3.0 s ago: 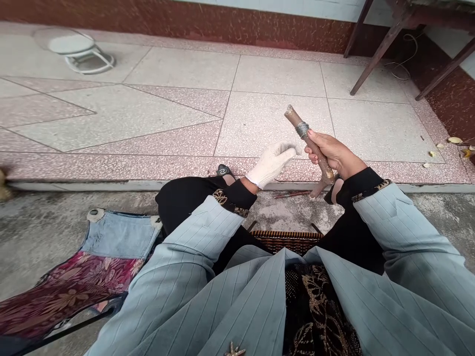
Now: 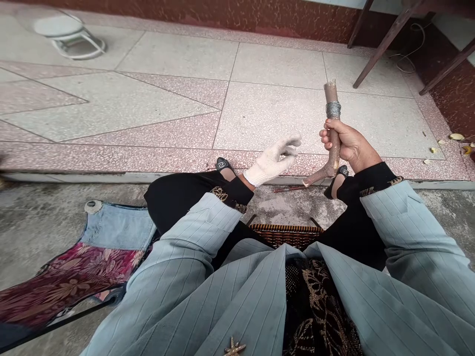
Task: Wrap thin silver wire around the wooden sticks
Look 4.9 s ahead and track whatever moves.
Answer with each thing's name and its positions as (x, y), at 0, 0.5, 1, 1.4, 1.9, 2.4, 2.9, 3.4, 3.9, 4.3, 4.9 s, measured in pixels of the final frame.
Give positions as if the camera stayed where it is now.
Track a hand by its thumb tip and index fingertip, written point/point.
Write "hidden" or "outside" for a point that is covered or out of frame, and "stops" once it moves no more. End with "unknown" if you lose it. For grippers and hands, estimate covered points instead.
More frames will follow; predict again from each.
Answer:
forked wooden stick: (334, 136) (335, 134) (334, 133) (332, 134) (331, 134) (332, 136) (330, 136) (322, 134) (317, 138) (312, 141) (328, 133)
thin silver wire: (333, 110) (334, 107) (333, 107) (330, 109) (329, 110) (330, 112) (327, 112) (318, 118) (311, 126) (306, 134) (323, 115)
left hand: (293, 159)/(302, 139) (291, 152)/(296, 145) (292, 155)/(297, 149) (287, 155)/(288, 160) (285, 150)/(286, 154) (283, 145)/(290, 149) (284, 145)/(293, 149) (285, 150)/(285, 152) (283, 139)/(287, 162) (288, 149)/(288, 164) (288, 162)/(288, 161)
right hand: (323, 122)/(328, 126) (323, 116)/(330, 125) (322, 117)/(329, 124) (319, 124)/(325, 127) (318, 123)/(326, 128) (319, 123)/(326, 128) (317, 125)/(325, 129) (307, 134)/(316, 134) (304, 141)/(311, 141) (300, 149)/(306, 147) (314, 131)/(322, 131)

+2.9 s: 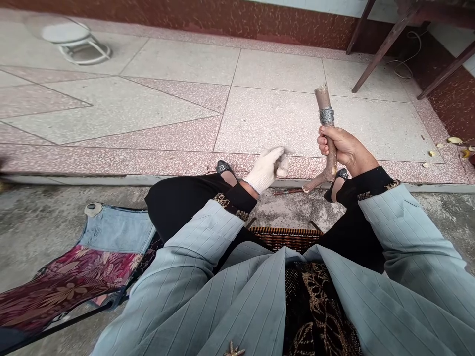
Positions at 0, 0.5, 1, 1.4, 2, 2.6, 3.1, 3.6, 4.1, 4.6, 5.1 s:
forked wooden stick: (329, 139) (322, 138) (316, 141) (312, 144) (327, 137) (330, 136) (335, 134) (335, 133) (334, 133) (330, 135) (331, 138)
thin silver wire: (327, 117) (317, 122) (311, 130) (306, 138) (322, 119) (328, 116) (336, 112) (337, 111) (335, 111) (328, 115) (330, 116)
left hand: (284, 148)/(293, 152) (285, 153)/(285, 155) (283, 143)/(287, 165) (288, 152)/(288, 167) (288, 165)/(288, 164) (281, 147)/(279, 148) (285, 161)/(295, 153) (289, 160)/(294, 147) (291, 156)/(293, 158) (280, 152)/(277, 158) (278, 152)/(271, 162)
right hand: (316, 129)/(324, 133) (307, 138)/(316, 138) (303, 145)/(310, 144) (300, 153)/(306, 151) (313, 135)/(322, 135) (316, 127)/(324, 131) (322, 118)/(330, 128) (323, 115)/(331, 127) (322, 115)/(330, 127) (316, 126)/(325, 130) (318, 126)/(325, 131)

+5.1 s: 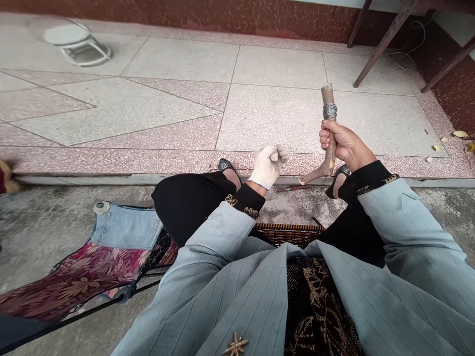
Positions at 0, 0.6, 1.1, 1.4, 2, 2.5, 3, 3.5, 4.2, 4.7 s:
forked wooden stick: (331, 133) (337, 131) (341, 129) (342, 129) (348, 125) (358, 122) (351, 131) (343, 133) (316, 160) (323, 123)
thin silver wire: (330, 112) (338, 107) (343, 106) (344, 106) (352, 103) (362, 99) (354, 108) (338, 110) (308, 159) (311, 111)
left hand: (279, 149)/(272, 159) (283, 156)/(288, 146) (286, 154)/(294, 151) (286, 155)/(292, 153) (299, 162)/(304, 160) (289, 155)/(291, 157) (287, 161)/(287, 162) (274, 168)/(273, 169) (280, 121)/(284, 124) (290, 158)/(292, 160)
right hand: (318, 122)/(325, 127) (325, 113)/(334, 124) (330, 111)/(337, 122) (331, 110)/(339, 122) (339, 103)/(344, 119) (349, 103)/(354, 117) (346, 107)/(348, 122) (344, 104)/(336, 123) (311, 163)/(319, 165) (315, 110)/(315, 125)

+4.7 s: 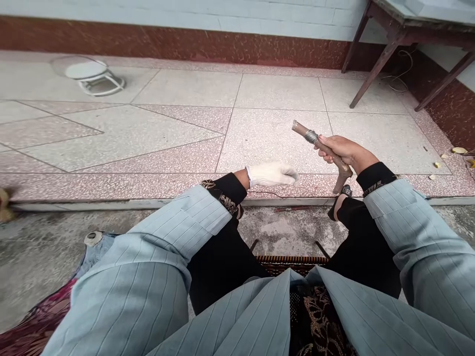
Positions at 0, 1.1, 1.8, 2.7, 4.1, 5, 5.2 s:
forked wooden stick: (324, 147) (315, 151) (313, 181) (315, 170) (320, 187) (334, 135) (329, 171)
thin silver wire: (312, 136) (304, 143) (305, 184) (307, 169) (312, 191) (329, 121) (324, 170)
left hand: (293, 183)/(295, 185) (301, 167)/(299, 169) (299, 179)/(298, 181) unknown
right hand: (316, 136)/(316, 149) (305, 143)/(313, 154) (309, 186)/(323, 182) (315, 167)/(316, 176) (321, 187)/(331, 192) (337, 122)/(327, 140) (330, 163)/(330, 174)

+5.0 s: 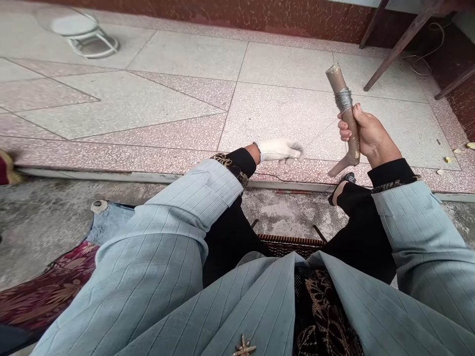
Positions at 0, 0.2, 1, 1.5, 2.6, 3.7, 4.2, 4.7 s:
forked wooden stick: (348, 117) (338, 156) (335, 128) (320, 166) (335, 137) (332, 130) (320, 175) (333, 135)
thin silver wire: (344, 100) (332, 155) (326, 115) (310, 168) (327, 129) (324, 120) (312, 177) (323, 125)
left hand: (301, 158)/(302, 160) (297, 150)/(299, 153) (307, 150)/(305, 155) (301, 147)/(302, 150) (305, 150)/(307, 152) (310, 155)/(309, 160) (305, 164)/(302, 165) (311, 159)/(309, 164)
right hand: (354, 102)/(339, 122) (341, 147)/(338, 159) (333, 114)/(328, 131) (318, 165)/(331, 173) (337, 128)/(332, 143) (333, 117)/(327, 135) (316, 175)/(334, 177) (328, 128)/(330, 141)

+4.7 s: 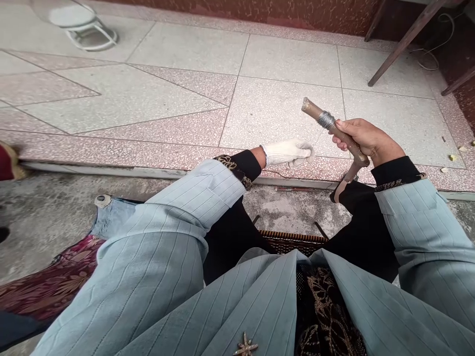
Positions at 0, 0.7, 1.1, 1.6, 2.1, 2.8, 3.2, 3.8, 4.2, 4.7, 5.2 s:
forked wooden stick: (337, 131) (322, 172) (326, 135) (334, 128) (323, 166) (336, 124) (324, 169) (346, 123) (336, 135) (323, 161) (345, 122)
thin silver wire: (327, 121) (313, 174) (317, 131) (323, 116) (315, 169) (328, 113) (315, 171) (335, 109) (326, 128) (315, 162) (337, 105)
left hand: (314, 155)/(311, 161) (302, 162)/(299, 164) (312, 151)/(312, 158) (313, 151)/(310, 156) (310, 161)/(307, 164) (306, 154)/(304, 158) (301, 151)/(301, 156) (311, 148)/(309, 155) (303, 147)/(305, 152) (306, 152)/(305, 159) (315, 151)/(308, 162)
right hand: (332, 123)/(333, 137) (326, 178)/(331, 179) (320, 142)/(327, 143) (334, 123)/(329, 136) (322, 169)/(333, 170) (332, 114)/(332, 130) (325, 172)/(340, 174) (338, 112)/(336, 128) (334, 132)/(335, 146) (318, 165)/(333, 166) (347, 106)/(337, 127)

